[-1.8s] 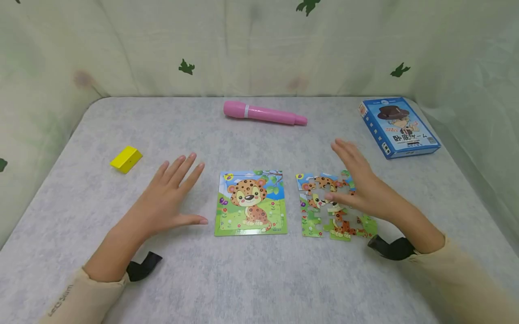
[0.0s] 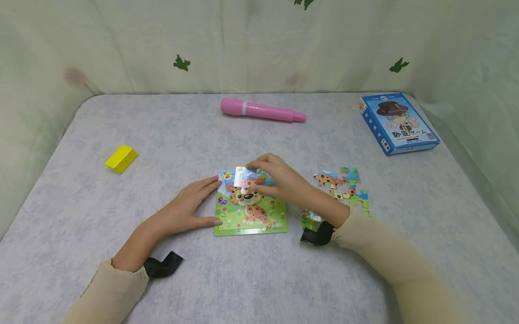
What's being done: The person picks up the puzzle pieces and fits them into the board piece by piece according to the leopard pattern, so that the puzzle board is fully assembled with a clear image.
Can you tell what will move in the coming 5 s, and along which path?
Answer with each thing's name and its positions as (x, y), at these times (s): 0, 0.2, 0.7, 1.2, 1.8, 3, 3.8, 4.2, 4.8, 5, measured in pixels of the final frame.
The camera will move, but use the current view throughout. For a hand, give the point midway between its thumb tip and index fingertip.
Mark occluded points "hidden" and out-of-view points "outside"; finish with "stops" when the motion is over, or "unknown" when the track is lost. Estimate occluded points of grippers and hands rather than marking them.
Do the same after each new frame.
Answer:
corner puzzle piece with blue sky and yellow mark: (242, 177) (232, 180) stops
puzzle piece with leopard forehead: (328, 180) (328, 180) (328, 180) (328, 180) hidden (326, 178) (304, 169) (256, 179) (248, 182) (249, 182)
right hand: (242, 178) (234, 181) (229, 183) (227, 182) (279, 161) (324, 179) (302, 171) (256, 181) (246, 181) (245, 181)

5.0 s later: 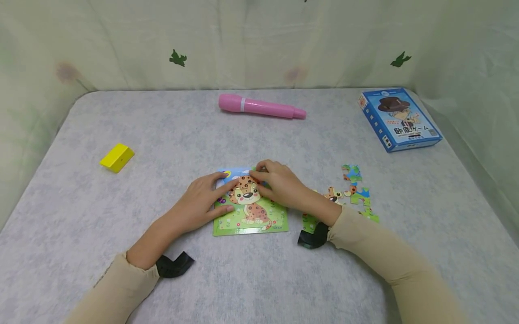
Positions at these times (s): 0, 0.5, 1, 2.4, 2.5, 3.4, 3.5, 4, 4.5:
corner puzzle piece with leaves and sky: (353, 173) (353, 173) hidden (349, 168) (339, 171) (270, 182) stops
right hand: (245, 180) (246, 181) (307, 163) (343, 168) (334, 171) (265, 180) (263, 180) (262, 181) (296, 184)

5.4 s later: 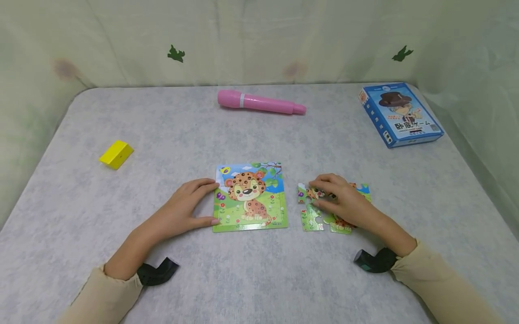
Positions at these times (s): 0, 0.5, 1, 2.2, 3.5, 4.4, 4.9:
puzzle piece with butterfly and leopard cheek: (309, 193) (274, 188) (235, 195) stops
puzzle piece with leopard nose: (335, 192) (335, 192) (335, 192) (335, 192) (335, 193) (266, 191) (249, 196)
left hand: (212, 203) (212, 203) (212, 203) (216, 207) (215, 208) (218, 207) (225, 207)
right hand: (304, 195) (270, 190) (232, 195) (254, 186) (328, 196) (261, 189) (244, 192)

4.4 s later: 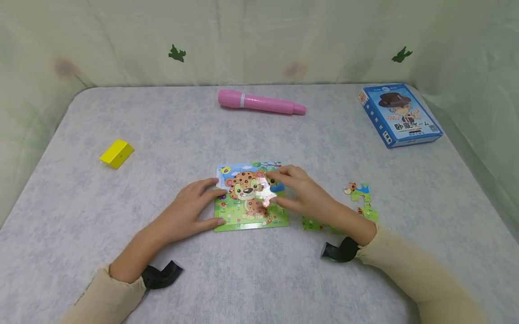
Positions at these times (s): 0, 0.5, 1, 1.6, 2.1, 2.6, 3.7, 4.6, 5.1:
puzzle piece with leopard nose: (267, 191) (250, 195) stops
blue and green edge puzzle piece: (360, 191) (360, 191) (360, 191) (360, 191) (360, 191) (359, 190) (301, 187) (270, 191) (269, 192)
left hand: (219, 206) (225, 207) (235, 215) (234, 215) (234, 215) (234, 214) (238, 212) (247, 208) (246, 207)
right hand: (262, 188) (245, 192) (243, 193) (306, 181) (342, 184) (342, 192) (285, 188) (252, 194) (256, 190)

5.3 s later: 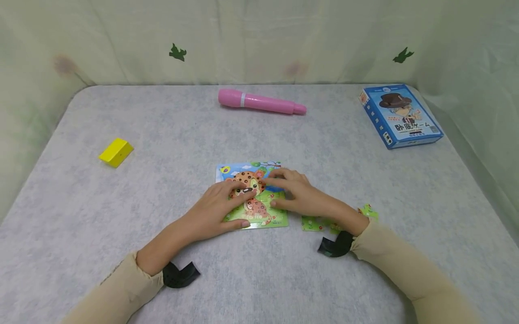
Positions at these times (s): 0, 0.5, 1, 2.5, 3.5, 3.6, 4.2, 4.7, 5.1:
green corner puzzle piece with flowers: (311, 223) (311, 223) (311, 223) (244, 209) (231, 211) stops
left hand: (245, 207) (222, 202) (212, 207) (212, 209) (214, 223) stops
right hand: (258, 192) (296, 199) (304, 212) (239, 206) (223, 211) (224, 211) (271, 201) (324, 212) (329, 217)

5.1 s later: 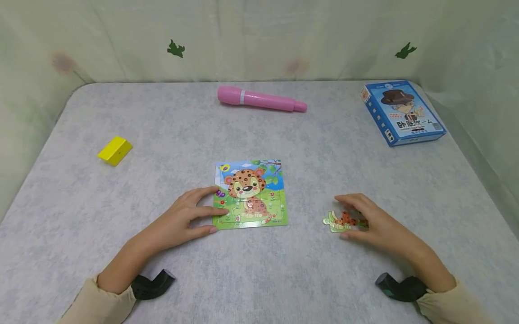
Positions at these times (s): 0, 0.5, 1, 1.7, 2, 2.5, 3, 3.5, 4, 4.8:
puzzle piece with leopard body: (342, 221) (339, 220) (317, 216) (256, 211) (252, 211) stops
green corner puzzle piece with leopard paw: (370, 216) (370, 216) (370, 216) (370, 216) (370, 216) (370, 216) (370, 216) (370, 216) (370, 216) (349, 211)
right hand: (329, 216) (327, 220) (307, 217) (244, 213) (240, 213) (244, 211) (303, 202) (350, 207) (358, 213) (341, 210)

